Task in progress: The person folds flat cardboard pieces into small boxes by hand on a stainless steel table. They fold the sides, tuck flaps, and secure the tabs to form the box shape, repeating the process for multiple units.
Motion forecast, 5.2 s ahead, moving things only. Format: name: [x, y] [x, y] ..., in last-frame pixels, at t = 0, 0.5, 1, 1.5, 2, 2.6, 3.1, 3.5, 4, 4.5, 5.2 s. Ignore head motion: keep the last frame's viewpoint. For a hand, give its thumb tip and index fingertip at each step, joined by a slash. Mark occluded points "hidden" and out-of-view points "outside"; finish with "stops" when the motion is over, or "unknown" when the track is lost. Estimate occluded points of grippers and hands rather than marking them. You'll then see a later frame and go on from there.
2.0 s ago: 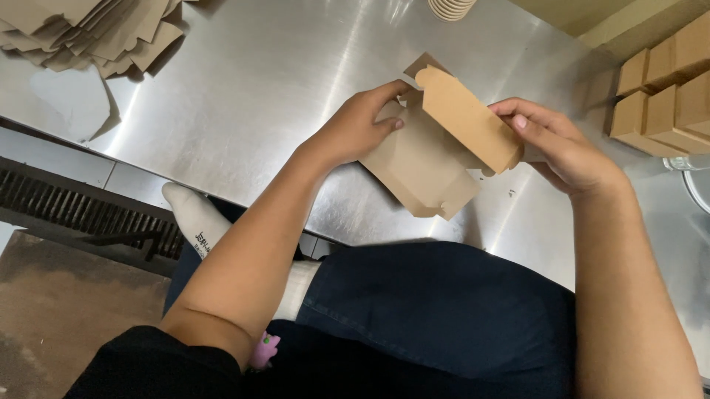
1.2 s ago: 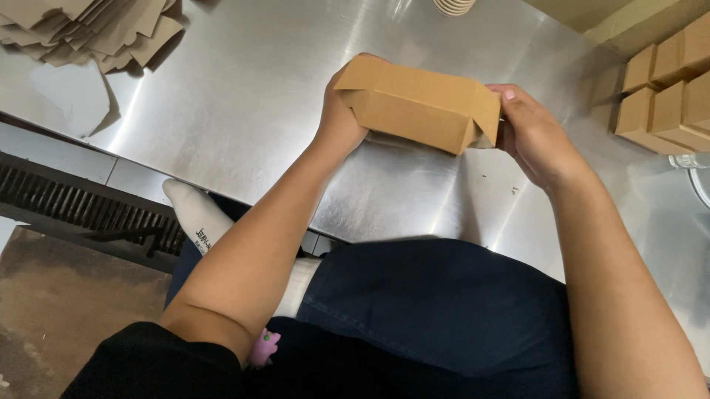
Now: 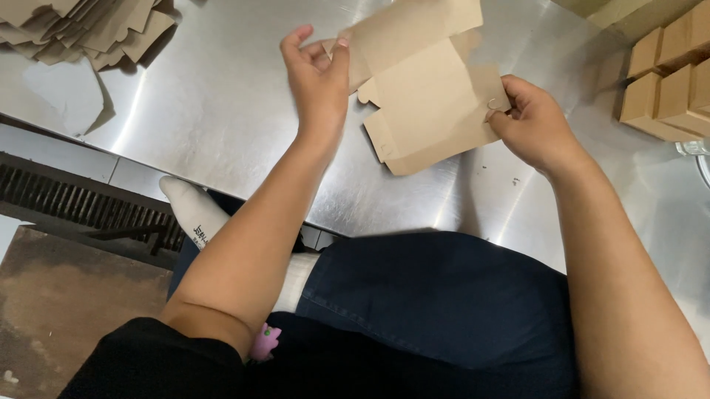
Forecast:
brown cardboard box blank: [419, 80] [425, 116] [444, 119] [450, 92] [450, 112] [431, 135] [420, 160] [424, 166] [431, 170] [419, 139] [435, 139]
left hand: [343, 40]/[314, 29] [420, 132]/[438, 62] [422, 99]/[409, 108] [411, 70]/[411, 61] [369, 40]/[400, 61] [403, 113]/[412, 89] [404, 124]/[415, 106] [420, 129]/[420, 120] [433, 121]/[420, 124] [402, 93]/[385, 96] [417, 83]/[400, 95]
right hand: [495, 112]/[478, 97] [495, 95]/[483, 101] [500, 80]/[560, 16] [479, 85]/[491, 68] [485, 105]/[486, 83] [486, 125]/[474, 129] [452, 140]/[455, 148] [440, 126]/[459, 144] [438, 117]/[451, 144] [479, 122]/[473, 141] [473, 111]/[475, 135]

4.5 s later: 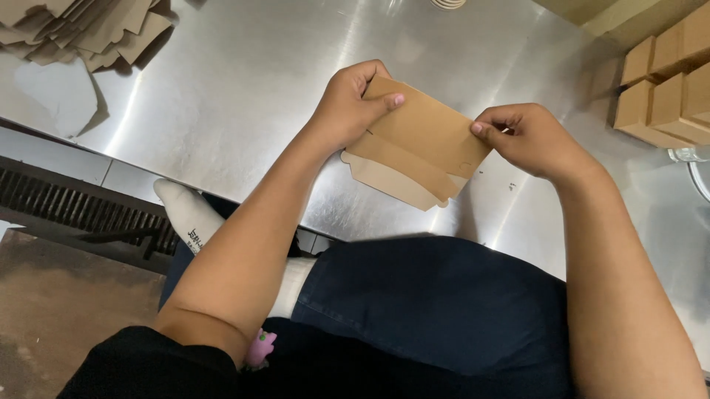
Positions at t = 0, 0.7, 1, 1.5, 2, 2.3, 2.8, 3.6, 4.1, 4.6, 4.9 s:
brown cardboard box blank: [416, 142] [431, 143] [433, 163] [431, 180] [449, 181] [439, 184] [427, 166] [443, 167] [420, 163] [418, 166] [418, 172]
left hand: [399, 96]/[382, 100] [414, 87]/[397, 99] [407, 119]/[399, 127] [437, 132]/[407, 142] [421, 135]/[409, 145] [428, 134]/[425, 144] [409, 116]/[391, 129] [420, 182]/[432, 117] [387, 114]/[397, 97] [413, 119]/[409, 93] [412, 117]/[404, 124]
right hand: [475, 125]/[469, 145] [469, 115]/[471, 138] [479, 131]/[492, 156] [457, 136]/[472, 162] [484, 141]/[477, 160] [445, 139]/[433, 139] [474, 127]/[483, 148] [479, 120]/[466, 144] [556, 61]/[482, 97] [456, 119]/[458, 129] [451, 124]/[458, 138]

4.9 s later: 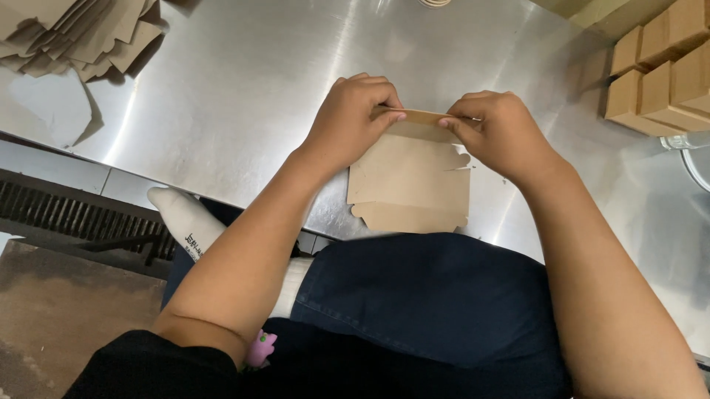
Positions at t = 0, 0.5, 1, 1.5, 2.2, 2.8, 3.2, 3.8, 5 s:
brown cardboard box blank: [413, 168] [420, 177] [400, 158] [409, 168] [406, 82] [374, 84] [365, 87] [390, 76] [368, 76]
left hand: [404, 114]/[397, 121] [412, 115]/[414, 127] [385, 90]/[388, 85] [423, 139]/[420, 141] [426, 190]/[432, 109] [401, 147]/[417, 136] [417, 119]/[418, 117] [409, 130]/[418, 105] [399, 132]/[386, 94]
right hand: [444, 120]/[451, 134] [429, 120]/[428, 131] [463, 101]/[472, 123] [447, 134]/[456, 99] [502, 90]/[499, 89] [433, 147]/[432, 148] [442, 111]/[438, 108] [464, 106]/[458, 127] [436, 123]/[436, 116]

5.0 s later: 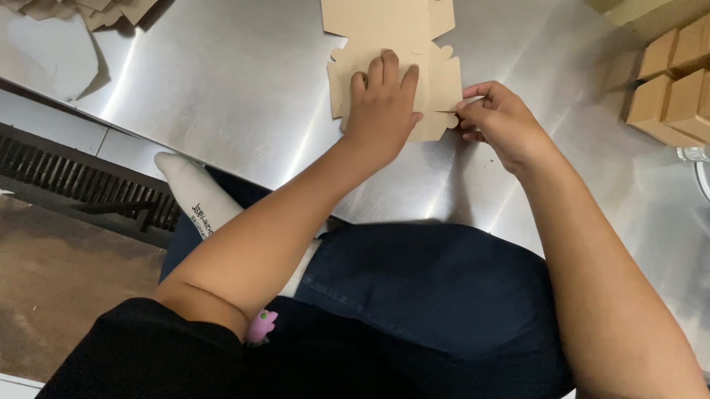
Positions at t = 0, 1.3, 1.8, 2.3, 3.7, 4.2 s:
brown cardboard box blank: [394, 50] [407, 35] [444, 76] [474, 120] [442, 88] [455, 67]
left hand: [418, 113]/[410, 71] [426, 83]/[423, 88] [446, 102]/[441, 112] [462, 132]/[463, 134] [443, 120]/[458, 122] [459, 114]/[448, 119]
right hand: [460, 105]/[461, 98] [483, 91]/[483, 86] unknown

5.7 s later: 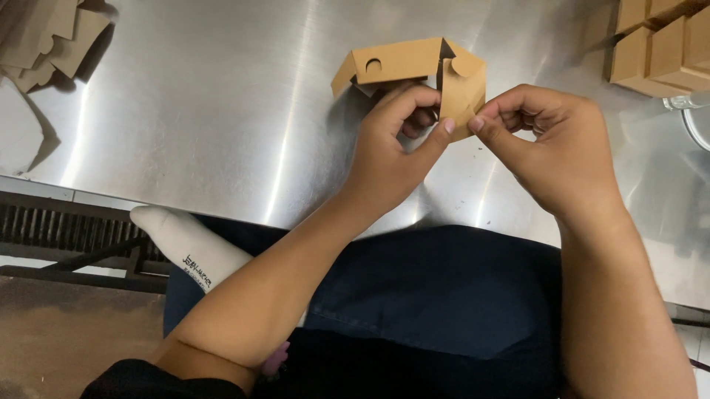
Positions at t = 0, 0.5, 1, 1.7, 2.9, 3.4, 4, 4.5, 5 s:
brown cardboard box blank: [433, 75] [418, 74] [461, 77] [494, 49] [419, 82] [397, 73] [382, 77] [373, 77] [374, 79]
left hand: [455, 125]/[449, 112] [464, 124]/[460, 107] [420, 88]/[438, 78] [405, 101]/[414, 99] [439, 118]/[432, 134] [432, 112]/[432, 127] [438, 111]/[441, 124] [431, 104]/[441, 105] [435, 109]/[448, 104]
right hand: [475, 120]/[478, 125] [465, 118]/[462, 119] [557, 62]/[559, 48] [576, 55]/[575, 67] [468, 123]/[473, 132] [450, 126]/[454, 132] [454, 117]/[458, 127] [466, 110]/[472, 109] [462, 118]/[467, 115]

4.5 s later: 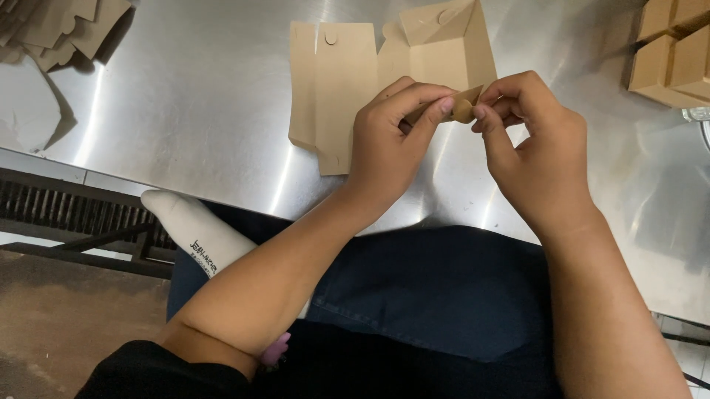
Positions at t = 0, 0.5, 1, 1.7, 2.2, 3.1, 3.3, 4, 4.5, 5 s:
brown cardboard box blank: [390, 72] [391, 75] [382, 88] [381, 97] [371, 93] [411, 73] [418, 75] [444, 80] stops
left hand: [447, 101]/[458, 104] [451, 107]/[465, 103] [459, 119]/[480, 93] [472, 137]/[455, 141] [463, 129]/[428, 132] [440, 114]/[447, 86] [451, 136]/[451, 100] [446, 109]/[444, 97] [451, 111]/[446, 99] [452, 111]/[438, 103]
right hand: [481, 110]/[488, 109] [478, 118]/[483, 115] [487, 114]/[488, 112] [482, 120]/[492, 102] [485, 117]/[497, 100] [460, 129]/[458, 128] [472, 122]/[469, 121] [482, 102]/[491, 110] [483, 102]/[494, 105] [494, 101]/[496, 106]

